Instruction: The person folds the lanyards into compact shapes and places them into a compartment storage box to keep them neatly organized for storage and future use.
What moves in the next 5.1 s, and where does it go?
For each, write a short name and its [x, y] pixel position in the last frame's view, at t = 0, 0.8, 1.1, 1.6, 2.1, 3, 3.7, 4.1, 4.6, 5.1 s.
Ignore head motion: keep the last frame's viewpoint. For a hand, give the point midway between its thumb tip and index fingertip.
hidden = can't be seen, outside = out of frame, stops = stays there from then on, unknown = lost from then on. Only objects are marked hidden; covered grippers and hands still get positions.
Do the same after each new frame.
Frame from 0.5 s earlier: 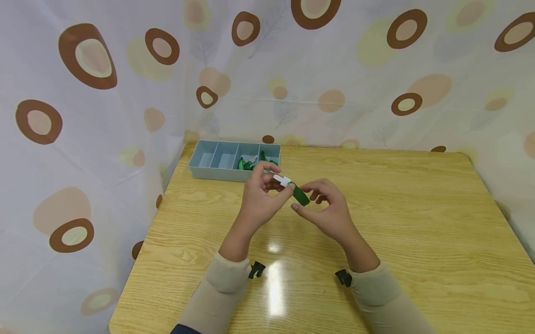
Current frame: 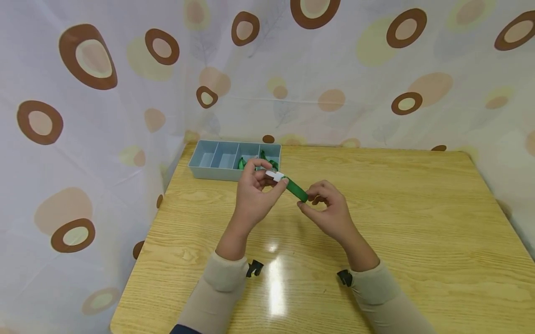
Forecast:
green lanyard with white clip: [291, 186] [290, 190] [291, 190] [300, 195] [306, 193] [297, 193] [291, 182] [285, 185] [291, 191] [293, 186]
left hand: [285, 175] [280, 176] [282, 177] [294, 184] [296, 183] [302, 185] [291, 174] [286, 173] [293, 180] [296, 182]
right hand: [305, 201] [313, 207] [314, 209] [309, 195] [306, 193] [301, 192] [303, 200] [297, 212] [303, 219] [303, 204]

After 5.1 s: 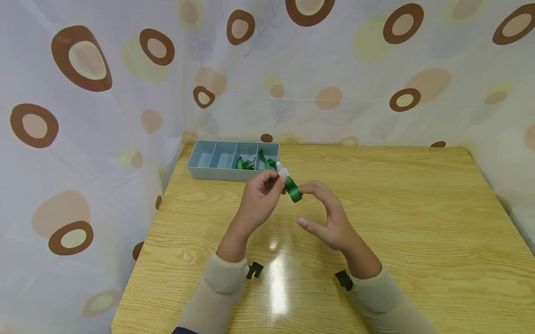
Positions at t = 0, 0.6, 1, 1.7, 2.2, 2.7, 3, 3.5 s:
green lanyard with white clip: [290, 185] [298, 188] [297, 194] [295, 193] [289, 192] [262, 179] [263, 179] [245, 164]
left hand: [293, 181] [303, 188] [303, 193] [299, 190] [292, 187] [266, 175] [266, 175] [252, 162]
right hand: [301, 203] [299, 197] [303, 196] [303, 191] [298, 191] [284, 176] [276, 173] [281, 173]

